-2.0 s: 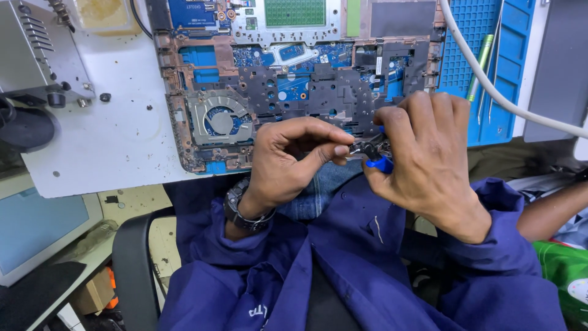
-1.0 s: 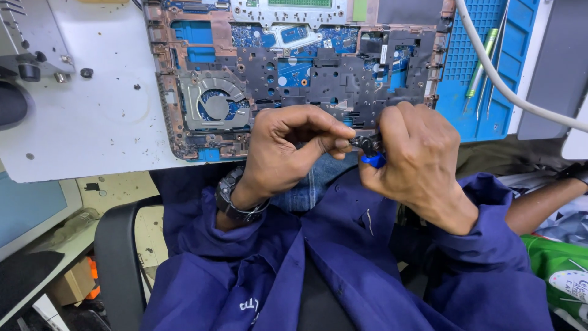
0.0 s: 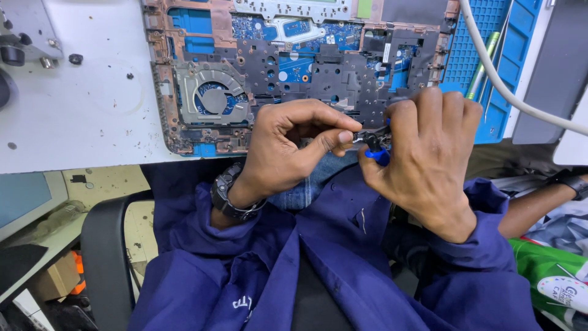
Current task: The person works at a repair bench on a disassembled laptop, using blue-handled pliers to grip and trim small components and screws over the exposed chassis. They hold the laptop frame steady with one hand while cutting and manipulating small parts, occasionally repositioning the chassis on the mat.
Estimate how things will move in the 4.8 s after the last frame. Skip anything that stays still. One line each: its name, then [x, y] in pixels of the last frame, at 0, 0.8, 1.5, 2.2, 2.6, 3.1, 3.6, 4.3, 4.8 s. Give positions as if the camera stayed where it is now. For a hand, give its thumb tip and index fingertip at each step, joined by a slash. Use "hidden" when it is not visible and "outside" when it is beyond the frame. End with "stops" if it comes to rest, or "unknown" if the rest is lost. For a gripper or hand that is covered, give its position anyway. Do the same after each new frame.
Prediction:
small black plastic piece with metal insert: [356, 134] [355, 131] [357, 137] [358, 134] [355, 135] [355, 134] [355, 133] [360, 144] [349, 124]
left hand: [353, 134]/[357, 127] [352, 131]/[356, 124] [351, 138]/[359, 133] [360, 137]/[355, 134] [355, 136]/[349, 138] [352, 136]/[348, 138] [355, 144]/[351, 125] [362, 148]/[355, 136] [343, 124]/[342, 119]
right hand: [364, 134]/[400, 122] [360, 133]/[400, 125] [353, 134]/[402, 127] [365, 127]/[408, 132] [367, 120]/[406, 130] [370, 125]/[400, 136] [366, 137]/[403, 123] [360, 167]/[386, 132] [366, 156]/[391, 100]

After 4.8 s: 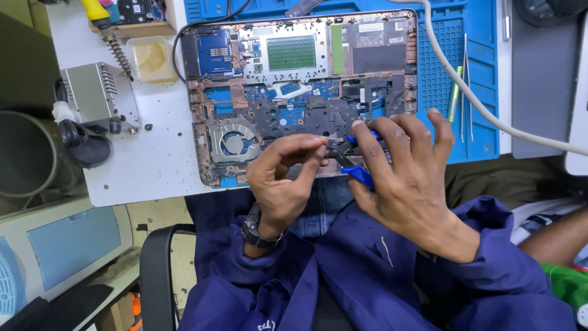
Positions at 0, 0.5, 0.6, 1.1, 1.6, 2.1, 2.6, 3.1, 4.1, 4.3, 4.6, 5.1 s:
blue-handled cutting pliers: [354, 157] [359, 162] [360, 162] [364, 167] [363, 166] [358, 163] stops
small black plastic piece with metal insert: [326, 147] [315, 152] [316, 155] [331, 163] [333, 162] [332, 156] [332, 148] [326, 147] [332, 151] stops
left hand: [322, 149]/[319, 144] [317, 157]/[312, 145] [316, 157]/[312, 149] [328, 162]/[326, 160] [333, 169]/[325, 159] [331, 162]/[325, 154] [332, 156]/[324, 144] [324, 152]/[319, 141] [332, 154]/[326, 147] stops
right hand: [348, 173]/[357, 127] [364, 168]/[358, 127] [365, 167]/[361, 127] [371, 162]/[367, 136] [369, 169]/[364, 136] [374, 159]/[362, 137] [365, 154]/[363, 143] [352, 160]/[358, 133] [356, 160]/[362, 134] [364, 163]/[362, 138] [368, 159]/[360, 142] [357, 165]/[358, 132]

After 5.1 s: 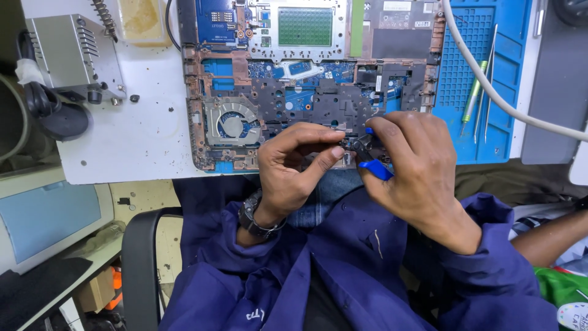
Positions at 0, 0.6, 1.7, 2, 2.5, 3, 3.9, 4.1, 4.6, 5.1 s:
blue-handled cutting pliers: [367, 154] [368, 155] [367, 158] [369, 159] [371, 157] [370, 156] [374, 155] [375, 156] [374, 156] [381, 160]
left hand: [341, 149]/[338, 135] [340, 152]/[331, 146] [338, 148]/[333, 150] [342, 152]/[334, 150] [343, 153]/[339, 141] [343, 150]/[339, 144] [345, 148]/[343, 143] [346, 149]/[344, 144] [345, 148]/[342, 145] [346, 151]/[347, 136]
right hand: [366, 158]/[372, 123] [370, 164]/[374, 127] [382, 157]/[373, 136] [381, 156]/[373, 136] [358, 158]/[366, 133] [358, 157]/[367, 128] [377, 156]/[377, 133] [372, 158]/[368, 135] [380, 156]/[376, 132] [365, 159]/[363, 149]

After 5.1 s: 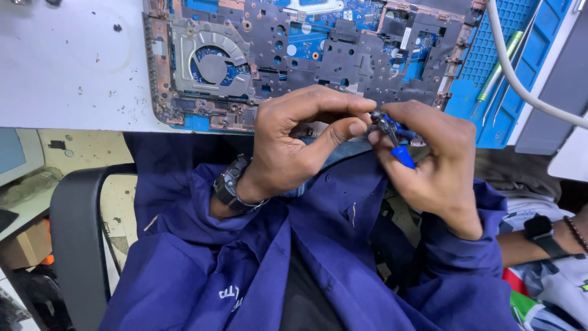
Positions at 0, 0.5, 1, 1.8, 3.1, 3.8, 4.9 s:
blue-handled cutting pliers: [395, 136] [397, 158] [392, 151] [384, 147] [375, 139] [393, 135] [369, 141]
small black plastic piece with metal insert: [375, 116] [386, 128] [372, 122] [365, 116] [359, 112] [353, 120] [356, 120]
left hand: [364, 123]/[368, 104] [384, 132]/[390, 111] [367, 126]/[365, 109] [358, 116]/[362, 108] [357, 119]/[355, 101] [351, 120]/[351, 111] [355, 122]/[352, 111]
right hand: [375, 133]/[375, 120] [363, 161]/[373, 158] [381, 168]/[346, 123] [378, 158]/[344, 138] [347, 146]/[381, 122] [370, 133]/[407, 98] [372, 156]/[384, 119]

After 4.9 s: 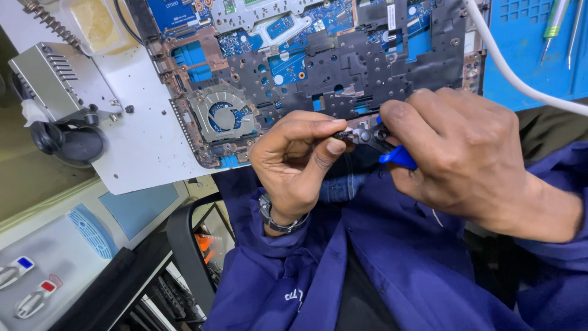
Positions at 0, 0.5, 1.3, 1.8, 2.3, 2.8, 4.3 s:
blue-handled cutting pliers: [388, 141] [388, 138] [386, 136] [382, 137] [383, 148] [373, 149] [377, 143]
small black plastic piece with metal insert: [341, 135] [339, 131] [336, 135] [338, 139] [338, 148] [329, 149] [336, 144]
left hand: [338, 139]/[337, 128] [336, 135]/[336, 123] [334, 142]/[332, 126] [338, 146]/[333, 130] [336, 157]/[324, 145] [326, 156]/[316, 145] [335, 151]/[324, 144]
right hand: [399, 154]/[396, 115] [400, 148]/[392, 111] [386, 143]/[387, 90] [382, 138]/[383, 94] [376, 157]/[380, 106] [376, 168]/[372, 112] [398, 153]/[384, 119]

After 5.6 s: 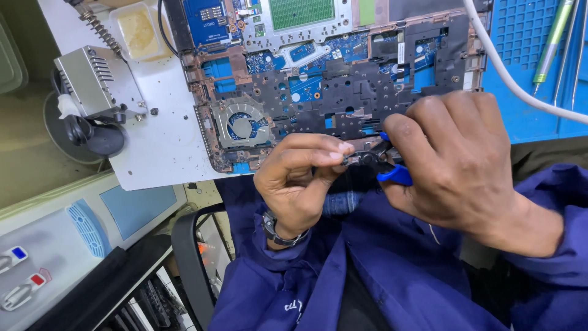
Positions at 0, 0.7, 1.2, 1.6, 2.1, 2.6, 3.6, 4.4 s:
right hand: [387, 162]/[398, 127] [394, 150]/[416, 153] [400, 173]/[407, 146] [373, 174]/[394, 152] [374, 172]/[387, 152] [380, 178]/[390, 158] [397, 179]/[394, 149] [367, 171]/[382, 148]

